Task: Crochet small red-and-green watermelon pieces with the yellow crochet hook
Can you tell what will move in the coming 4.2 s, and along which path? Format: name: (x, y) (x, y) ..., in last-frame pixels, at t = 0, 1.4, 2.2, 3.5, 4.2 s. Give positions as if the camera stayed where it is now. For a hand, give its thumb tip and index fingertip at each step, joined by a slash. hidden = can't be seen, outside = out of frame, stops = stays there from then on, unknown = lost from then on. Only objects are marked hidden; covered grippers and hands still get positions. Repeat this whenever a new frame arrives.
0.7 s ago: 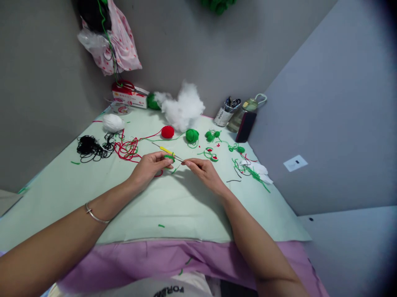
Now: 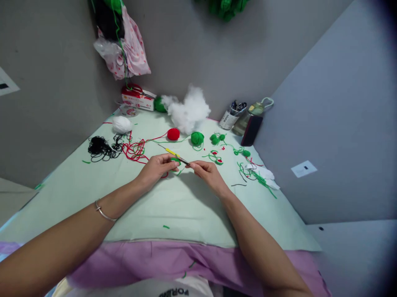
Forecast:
orange thread snips: (188, 164) (192, 159) (197, 157) (178, 143) (202, 134)
crocheted watermelon piece: (176, 163) (176, 163) (174, 175) stops
left hand: (181, 163)/(180, 160) (182, 164)/(182, 161) (137, 142)/(135, 143) (168, 142)/(169, 144) (126, 127)/(125, 125)
right hand: (190, 163)/(185, 169) (195, 158)/(189, 165) (202, 153)/(193, 160) (169, 143)/(172, 149) (192, 134)/(193, 142)

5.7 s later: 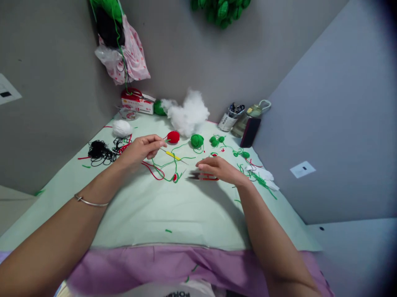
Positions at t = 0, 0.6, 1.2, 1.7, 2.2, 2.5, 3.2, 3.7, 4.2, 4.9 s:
metal yarn needle: (166, 142) (179, 153) (186, 165) (184, 167) (186, 169) (186, 168) (192, 167) (180, 160) (184, 162) (184, 162)
left hand: (166, 144)/(165, 148) (178, 154)/(178, 159) (189, 167)/(184, 174) (188, 167)/(181, 174) (189, 170)/(182, 178) (190, 169)/(182, 177) (190, 173)/(194, 174) (182, 161)/(182, 165) (183, 169)/(190, 162) (183, 170)/(190, 164)
right hand: (198, 165)/(197, 170) (190, 171)/(187, 175) (188, 165)/(190, 164) (191, 169)/(185, 172) (189, 169)/(186, 173) (190, 171)/(188, 173) (193, 161)/(194, 164) (187, 166)/(185, 168) stops

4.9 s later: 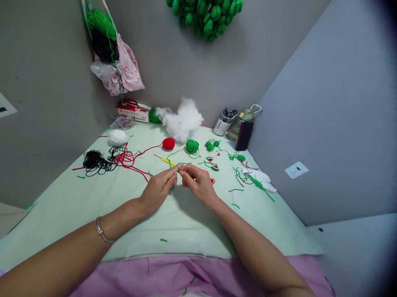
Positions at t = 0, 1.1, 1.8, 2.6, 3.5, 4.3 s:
left hand: (176, 175)/(184, 170) (177, 177)/(183, 169) (177, 172)/(180, 183) (176, 174)/(185, 167) (176, 174)/(184, 176) (175, 174)/(185, 170)

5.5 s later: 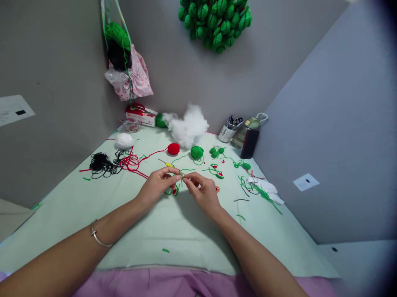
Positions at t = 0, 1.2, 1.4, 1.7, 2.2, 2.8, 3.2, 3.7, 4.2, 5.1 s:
crocheted watermelon piece: (220, 175) (220, 175) (220, 175) (220, 175) (220, 175) (220, 176) (203, 181) (185, 184) stops
metal yarn needle: (182, 177) (182, 180) (183, 182) (185, 182) (181, 176) (190, 193) (186, 181) (189, 177) (193, 173) (193, 181)
left hand: (183, 177)/(180, 175) (182, 184)/(178, 184) (183, 185)/(180, 186) (182, 187)/(180, 188) (180, 179)/(178, 181) (187, 193)/(189, 192) (187, 186)/(186, 179) (186, 183)/(182, 181) (187, 185)/(186, 181) (186, 186)/(187, 183)
right hand: (185, 180)/(183, 183) (205, 165)/(206, 168) (207, 165)/(208, 168) (212, 162)/(212, 165) (233, 154)/(235, 157) (221, 176)/(220, 176) (205, 178)/(203, 182) (189, 185)/(188, 187) (197, 177)/(192, 169) (198, 179)/(196, 182)

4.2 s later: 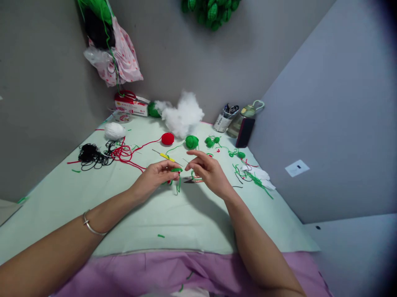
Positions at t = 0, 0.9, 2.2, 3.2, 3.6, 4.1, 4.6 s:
crocheted watermelon piece: (176, 170) (176, 171) (180, 181) (175, 176) (171, 168) (167, 163) (171, 164)
metal yarn needle: (186, 162) (187, 169) (187, 182) (177, 167) (177, 173) (186, 172) (196, 171)
left hand: (180, 174)/(180, 169) (180, 174)/(180, 172) (183, 183)/(184, 183) (180, 175)/(176, 176) (177, 169)/(172, 167) (174, 164)/(169, 163) (174, 166)/(171, 161)
right hand: (190, 165)/(185, 157) (192, 167)/(189, 170) (188, 178)/(187, 182) (180, 175)/(176, 177) (180, 181)/(181, 186) (231, 209)/(230, 209) (202, 175)/(194, 168)

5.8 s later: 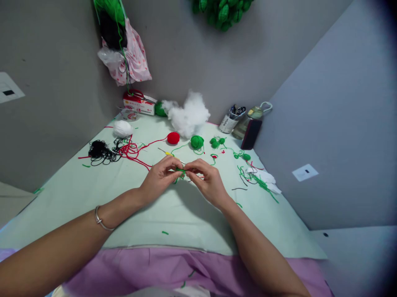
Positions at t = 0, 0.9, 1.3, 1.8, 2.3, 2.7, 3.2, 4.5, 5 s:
right hand: (186, 172)/(184, 171) (189, 171)/(190, 176) (186, 172)/(189, 171) (189, 171)/(185, 170) (187, 173)/(181, 171) (184, 172)/(188, 169) (186, 172)/(187, 173) (197, 167)/(192, 169) (196, 168)/(191, 170)

